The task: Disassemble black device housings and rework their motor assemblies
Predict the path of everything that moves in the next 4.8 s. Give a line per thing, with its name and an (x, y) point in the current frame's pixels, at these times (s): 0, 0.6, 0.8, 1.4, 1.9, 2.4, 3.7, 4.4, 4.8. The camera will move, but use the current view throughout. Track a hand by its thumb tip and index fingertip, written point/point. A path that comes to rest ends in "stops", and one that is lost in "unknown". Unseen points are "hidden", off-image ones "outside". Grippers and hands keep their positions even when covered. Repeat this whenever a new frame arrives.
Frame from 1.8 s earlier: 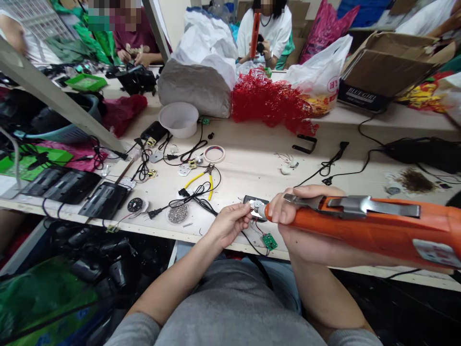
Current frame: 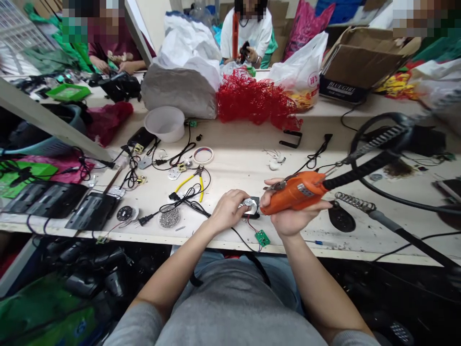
orange electric screwdriver: (295, 192) (299, 190) (293, 188) (291, 188) (285, 187) (287, 186) (261, 183) (245, 172) (264, 173)
left hand: (247, 207)/(251, 201) (252, 210)/(255, 200) (254, 211)/(254, 201) (253, 210)/(253, 201) (254, 209)/(252, 203) (258, 207)/(252, 202) (249, 207)/(247, 198) (252, 208)/(247, 203) (253, 208)/(246, 199)
right hand: (342, 204)/(267, 185) (339, 199)/(274, 181) (327, 195)/(270, 181) (319, 193)/(270, 181) (310, 190)/(265, 181) (324, 189)/(266, 179) (282, 189)/(240, 181) (265, 166)/(228, 181) (300, 163)/(239, 173)

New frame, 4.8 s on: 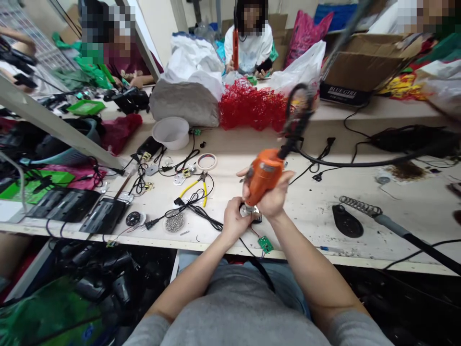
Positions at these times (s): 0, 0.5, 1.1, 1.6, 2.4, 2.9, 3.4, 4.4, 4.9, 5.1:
orange electric screwdriver: (262, 176) hidden (291, 171) hidden hidden (337, 180) (336, 173) hidden hidden hidden
white LED disc assembly with circuit board and cord: (246, 210) (249, 210) (249, 210) (250, 210) (235, 207) (240, 211) (240, 214) (256, 207) (104, 224) (71, 210)
left hand: (256, 211)/(248, 203) (256, 218)/(253, 202) (256, 217)/(252, 203) (253, 213)/(254, 203) (233, 210)/(233, 197) (236, 215)/(235, 202) (237, 217)/(238, 203) (201, 201)/(204, 201) outside outside
right hand: (296, 166)/(239, 177) (330, 181)/(264, 179) (318, 180)/(257, 181) (343, 196)/(267, 188) (359, 197)/(283, 184) (377, 176)/(325, 167) (340, 183)/(342, 176) (259, 202)/(268, 200) (190, 241)/(195, 239) (192, 244)/(198, 247)

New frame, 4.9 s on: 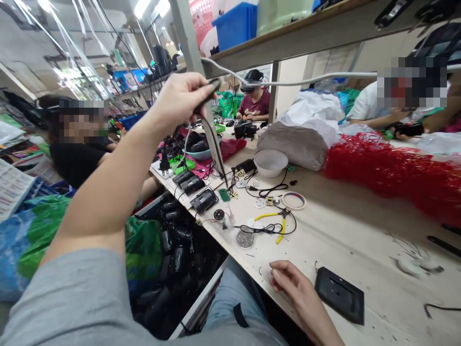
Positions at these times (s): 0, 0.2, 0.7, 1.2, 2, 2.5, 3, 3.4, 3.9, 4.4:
white LED disc assembly with circuit board and cord: (227, 210) (203, 188) hidden hidden hidden hidden hidden hidden hidden hidden
white LED disc assembly with circuit board and cord: hidden hidden hidden hidden hidden (216, 178) (237, 136) (326, 127) (359, 275) (371, 289)
left hand: (215, 87)/(215, 98) (192, 78)/(191, 89) (177, 152)/(179, 152) (211, 191)/(212, 190) (210, 200)/(206, 182) (206, 197)/(200, 180) (224, 199)/(221, 178) (277, 214)/(281, 216) (293, 236)/(303, 241) (370, 336)/(372, 284)
right hand: (273, 267)/(270, 268) (271, 271)/(270, 278) (280, 275)/(281, 294) (269, 270)/(271, 286) unknown

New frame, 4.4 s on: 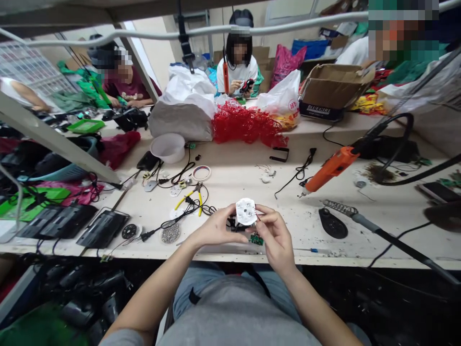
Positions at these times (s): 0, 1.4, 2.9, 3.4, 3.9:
white LED disc assembly with circuit board and cord: (246, 211) (240, 216) stops
soldering iron: (373, 228) (373, 228) hidden (275, 250) (265, 251)
small round silver motor: hidden (262, 220) (258, 232) stops
left hand: (249, 240)/(247, 207) (246, 223)/(240, 208) (245, 229)/(250, 229) (237, 233)/(242, 234) (236, 235)/(243, 235)
right hand: (258, 223)/(257, 226) (243, 238)/(238, 234) unknown

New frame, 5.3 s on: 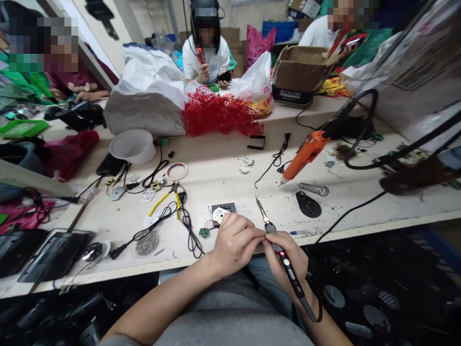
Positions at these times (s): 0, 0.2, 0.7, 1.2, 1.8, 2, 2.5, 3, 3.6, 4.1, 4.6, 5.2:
soldering iron: (279, 250) (335, 256) (383, 187) (341, 255) (256, 257) (254, 255) (256, 260) (255, 258) stops
small round silver motor: (292, 237) (300, 239) (327, 180) stops
small round silver motor with wires: (245, 169) (245, 169) (241, 166) (207, 209) (190, 228) (204, 222) hidden hidden hidden hidden hidden hidden
left hand: (261, 236)/(264, 236) (262, 205)/(261, 203) (244, 174)/(246, 167) (209, 200)/(209, 200) (193, 213)/(193, 212) (200, 221)/(201, 219) (218, 229)/(218, 234) stops
right hand: (267, 239)/(264, 237) (312, 237)/(315, 236) (368, 176)/(367, 173) (311, 259)/(312, 252) (251, 258)/(242, 239) (252, 261)/(242, 236) (254, 257)/(242, 245) (250, 252)/(238, 244) stops

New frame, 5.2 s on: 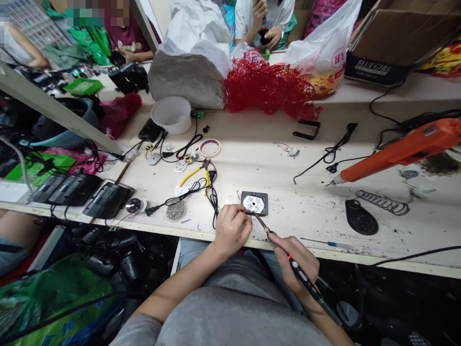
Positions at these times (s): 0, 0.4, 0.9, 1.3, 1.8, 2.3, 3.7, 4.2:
white LED disc assembly with circuit board and cord: (253, 204) (253, 203) (253, 203) (253, 204) (254, 203) (253, 203) (260, 201) (232, 190)
soldering iron: (288, 255) (300, 259) (300, 259) (297, 258) (290, 253) (288, 250) (427, 226) (427, 226)
left hand: (246, 216)/(249, 221) (250, 217)/(250, 218) (245, 215)/(249, 213) (247, 216)/(248, 220) (246, 215)/(249, 220) (246, 216)/(249, 220) (266, 212)/(261, 200) (229, 190)/(228, 181)
right hand: (279, 247)/(269, 236) (291, 252)/(283, 240) (290, 251)/(281, 239) (288, 249)/(279, 237) (280, 245)/(270, 233) (278, 243)/(269, 232) (376, 219)/(377, 233) (240, 231)/(232, 228)

